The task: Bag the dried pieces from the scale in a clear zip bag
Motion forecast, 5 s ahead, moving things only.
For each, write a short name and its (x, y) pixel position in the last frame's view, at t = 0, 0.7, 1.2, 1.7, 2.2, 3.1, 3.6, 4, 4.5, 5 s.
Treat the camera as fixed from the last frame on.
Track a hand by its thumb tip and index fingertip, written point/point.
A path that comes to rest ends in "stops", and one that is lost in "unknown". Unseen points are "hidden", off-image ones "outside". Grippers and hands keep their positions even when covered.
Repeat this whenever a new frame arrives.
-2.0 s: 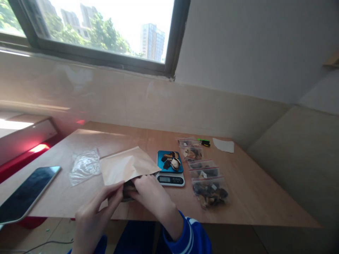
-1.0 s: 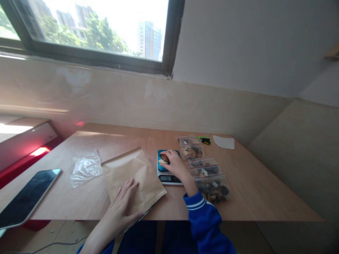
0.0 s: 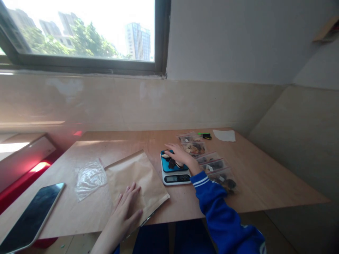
brown paper pouch: (136, 186) (140, 177) (140, 169) (134, 167) stops
clear zip bag with red seal: (91, 179) (91, 179) (91, 179) (90, 177) (97, 174) (157, 172) (153, 172) stops
bunch of pale and dark dried peel: (177, 164) (177, 164) (177, 164) (177, 164) (177, 164) (177, 164) (173, 160) (175, 159) (179, 156) (163, 171)
left hand: (136, 207)/(140, 190) (136, 209)/(143, 186) (125, 192)/(125, 183) (108, 176)/(107, 176) (98, 179)/(96, 184) (145, 184)/(142, 194) (149, 176)/(146, 181) (146, 177)/(142, 185) (148, 178)/(142, 186) (154, 178)/(150, 184)
right hand: (166, 152)/(164, 146) (181, 180)/(174, 179) (161, 205)/(153, 201) (174, 193)/(167, 190) (170, 196)/(161, 194) (173, 178)/(170, 188) (170, 164)/(170, 155) (172, 162)/(172, 157) (177, 157)/(176, 153) (162, 174)/(158, 171)

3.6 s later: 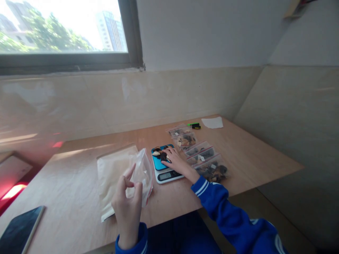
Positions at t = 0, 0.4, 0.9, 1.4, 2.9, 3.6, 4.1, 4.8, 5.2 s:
clear zip bag with red seal: (141, 176) (142, 179) (142, 179) (142, 179) (135, 184) (130, 185) (132, 187) (133, 188) (135, 189)
handful of brown and cream dried peel: (156, 153) (156, 153) (156, 153) (156, 153) (147, 160) (131, 189) (133, 189) (134, 190) (135, 191)
bunch of pale and dark dried peel: (165, 157) (166, 155) (169, 152) (153, 172) (134, 180) (131, 179) (133, 179) (134, 180) (136, 181)
dark and orange dried peel pieces: (170, 150) (170, 150) (170, 150) (170, 150) (170, 150) (170, 150) (170, 150) (167, 147) (130, 195)
left hand: (137, 182)/(134, 188) (135, 183)/(131, 193) (137, 183)/(131, 193) (144, 182)/(140, 190) (127, 182)/(126, 189) (117, 184)/(116, 194) (119, 185)/(119, 192) stops
right hand: (162, 161)/(161, 152) (163, 159)/(163, 154) (167, 153)/(166, 150) (152, 175)/(148, 173) (145, 166)/(139, 158) (167, 188)/(163, 188) (144, 169)/(140, 161) (165, 152)/(163, 147) (162, 155)/(158, 149)

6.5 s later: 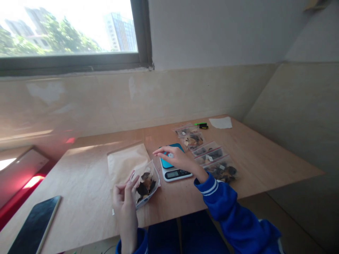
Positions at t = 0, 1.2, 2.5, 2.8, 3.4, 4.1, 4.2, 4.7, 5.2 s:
clear zip bag with red seal: (146, 185) (179, 188) (170, 192) (172, 189) (170, 193) (154, 191) (156, 195) (167, 198) (167, 199)
left hand: (132, 179)/(129, 188) (167, 193)/(167, 185) (147, 182)/(148, 190) (149, 180)/(148, 188) (146, 183)/(146, 186) (131, 188)/(132, 194) (138, 190)/(138, 194) (158, 192)/(159, 192) (160, 192)/(164, 192)
right hand: (158, 156)/(153, 156) (198, 159)/(194, 171) (194, 168)/(193, 180) (198, 168)/(192, 178) (196, 168)/(193, 181) (174, 180)/(179, 162) (168, 187)/(172, 165) (171, 183)/(171, 192) (168, 188)/(169, 189)

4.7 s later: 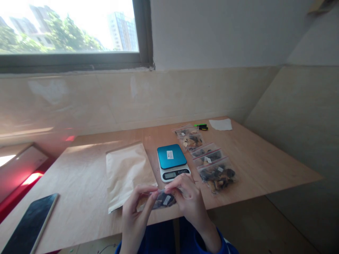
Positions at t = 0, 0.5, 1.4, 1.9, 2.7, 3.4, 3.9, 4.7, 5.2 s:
clear zip bag with red seal: (163, 199) (163, 200) (164, 201) (167, 204) (161, 201) (155, 202) (155, 201) (156, 202) (156, 204)
left hand: (154, 192)/(155, 193) (157, 193)/(160, 193) (158, 189)/(160, 194) (162, 192)/(163, 192) (153, 191)/(155, 190) (148, 193)/(149, 190) (148, 192)/(149, 188) (144, 192)/(145, 189) (143, 193)/(143, 190)
right hand: (167, 184)/(168, 193) (165, 189)/(166, 190) (165, 187)/(164, 192) (169, 186)/(168, 194) (162, 189)/(163, 195) (160, 192)/(161, 197) (161, 191)/(162, 196) (161, 192)/(164, 197) (162, 193)/(164, 201)

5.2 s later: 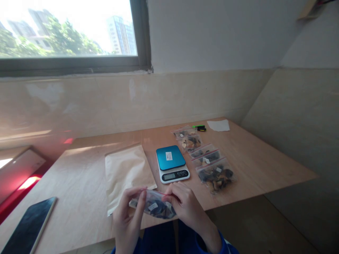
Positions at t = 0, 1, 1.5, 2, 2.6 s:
left hand: (142, 195)/(143, 191) (137, 195)/(137, 191) (138, 187)/(139, 184) (145, 187)/(143, 188) (138, 188)/(136, 188)
right hand: (161, 194)/(164, 202) (162, 194)/(163, 201) (165, 191)/(165, 197) (165, 189)/(167, 196) (175, 186)/(175, 195)

